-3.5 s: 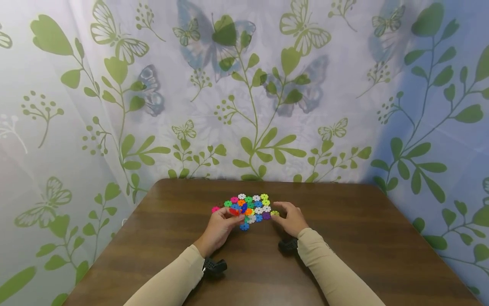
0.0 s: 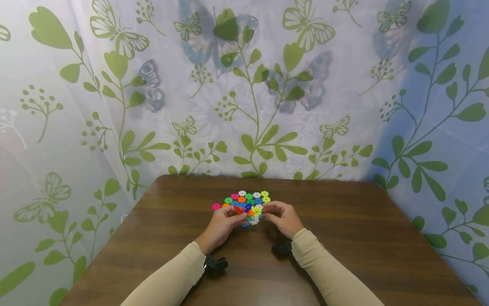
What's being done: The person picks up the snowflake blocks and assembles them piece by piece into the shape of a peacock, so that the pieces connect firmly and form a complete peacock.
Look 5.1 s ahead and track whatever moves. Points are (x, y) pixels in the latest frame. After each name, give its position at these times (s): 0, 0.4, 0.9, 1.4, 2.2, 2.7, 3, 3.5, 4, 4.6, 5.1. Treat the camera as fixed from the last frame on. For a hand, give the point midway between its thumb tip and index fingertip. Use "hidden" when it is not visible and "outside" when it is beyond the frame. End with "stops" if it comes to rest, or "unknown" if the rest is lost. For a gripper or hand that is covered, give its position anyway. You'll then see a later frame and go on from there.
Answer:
yellow snowflake block: (258, 210) (257, 211) (257, 210) (257, 212) (258, 214) (257, 216) (258, 217) stops
yellow snowflake block: (264, 194) (264, 194) (264, 194) (265, 197) (276, 205) (275, 199) (265, 204) (259, 209) (258, 208) (253, 209) (252, 208)
right hand: (267, 212) (279, 207) (275, 196) (273, 199) (279, 204) (280, 200) (270, 204) (263, 207) stops

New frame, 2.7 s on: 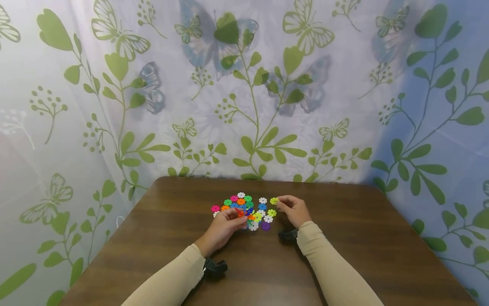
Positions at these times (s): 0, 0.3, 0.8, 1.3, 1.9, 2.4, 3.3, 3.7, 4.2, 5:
yellow snowflake block: (274, 201) (264, 206) (259, 211) (258, 209) (252, 211) (252, 210) (250, 206) (251, 206) (254, 209) (259, 215)
yellow snowflake block: (272, 212) (272, 212) (272, 212) (272, 212) (272, 212) (272, 212) (272, 212) (272, 217) (276, 216) (263, 207)
right hand: (280, 203) (270, 206) (263, 209) (263, 209) (259, 211) (259, 210) (279, 207) (276, 216) (278, 214) (268, 203)

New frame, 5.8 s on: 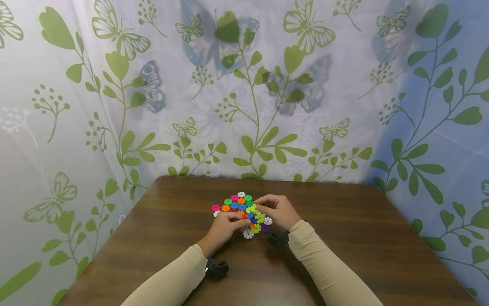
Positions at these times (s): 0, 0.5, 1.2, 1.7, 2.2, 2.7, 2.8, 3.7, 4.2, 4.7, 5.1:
multicolored snowflake block assembly: (249, 219) (249, 220) (250, 219) (251, 220) (255, 227) (256, 226) (256, 226) (246, 209) (246, 209) (248, 212) (252, 215)
yellow snowflake block: (256, 228) (256, 231) (257, 227) (259, 229) (261, 235) (262, 234) (262, 233) (255, 214) (254, 214) (257, 218) (259, 224)
yellow snowflake block: (261, 218) (261, 220) (261, 218) hidden hidden hidden hidden (253, 204) (254, 204) (256, 207) (261, 212)
yellow snowflake block: (251, 209) (250, 210) (251, 209) (250, 210) (250, 214) (248, 208) (248, 207) (246, 197) (246, 197) (249, 199) (254, 203)
white snowflake block: (267, 221) (267, 221) (267, 221) (267, 221) (267, 221) (267, 221) (267, 221) (267, 221) (269, 221) (272, 210) (271, 197)
left hand: (253, 224) (253, 226) (253, 225) (255, 226) (258, 229) (257, 229) (257, 228) (247, 214) (245, 213) (247, 215) (250, 218)
right hand: (259, 206) (258, 210) (257, 206) (252, 211) (249, 218) (251, 217) (251, 217) (272, 217) (272, 223) (274, 210) (275, 196)

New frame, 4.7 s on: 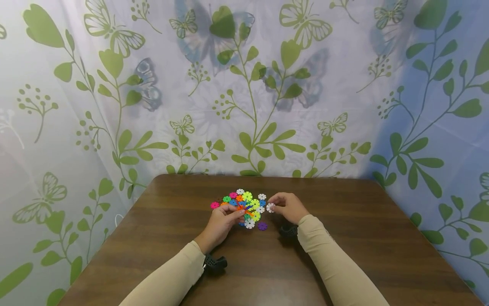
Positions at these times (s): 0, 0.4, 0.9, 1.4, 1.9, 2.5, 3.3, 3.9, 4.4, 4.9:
multicolored snowflake block assembly: (247, 209) (250, 212) (254, 217) (254, 219) (255, 219) (255, 220) (258, 224) (248, 208) (240, 201) (237, 200)
yellow snowflake block: (255, 216) (258, 221) (261, 225) (262, 227) (262, 227) (262, 228) (267, 232) (259, 216) (253, 204) (249, 200)
yellow snowflake block: (254, 205) (259, 209) (265, 215) (265, 218) (265, 218) (265, 220) (261, 211) (258, 205) (247, 194) (243, 192)
yellow snowflake block: (247, 196) (252, 201) (259, 207) hidden hidden hidden hidden (249, 196) (237, 191) (233, 191)
white snowflake block: (270, 207) (269, 194) (253, 198) (249, 205) (248, 206) (248, 207) (249, 210) (238, 197) (226, 198) (223, 200)
left hand: (245, 213) (249, 215) (254, 221) (254, 222) (254, 223) (255, 223) (259, 225) (249, 213) (242, 208) (240, 207)
right hand: (273, 207) (273, 193) (258, 196) (253, 203) (252, 203) (251, 205) (252, 208) (258, 192) (268, 208) (265, 226)

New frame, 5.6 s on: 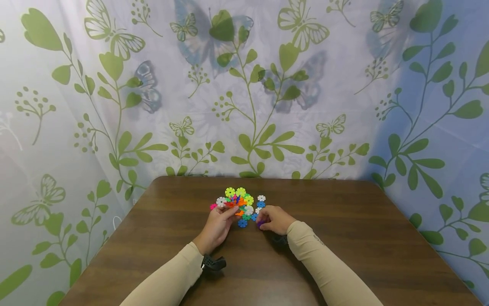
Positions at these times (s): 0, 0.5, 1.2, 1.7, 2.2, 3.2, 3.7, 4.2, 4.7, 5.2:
purple snowflake block: (261, 224) (260, 207) (256, 207) (254, 207) (255, 210) (256, 212) (256, 209) (250, 211) stops
right hand: (262, 226) (262, 207) (259, 209) (258, 209) (258, 211) (258, 213) (258, 209) (256, 213) (260, 221) (260, 223)

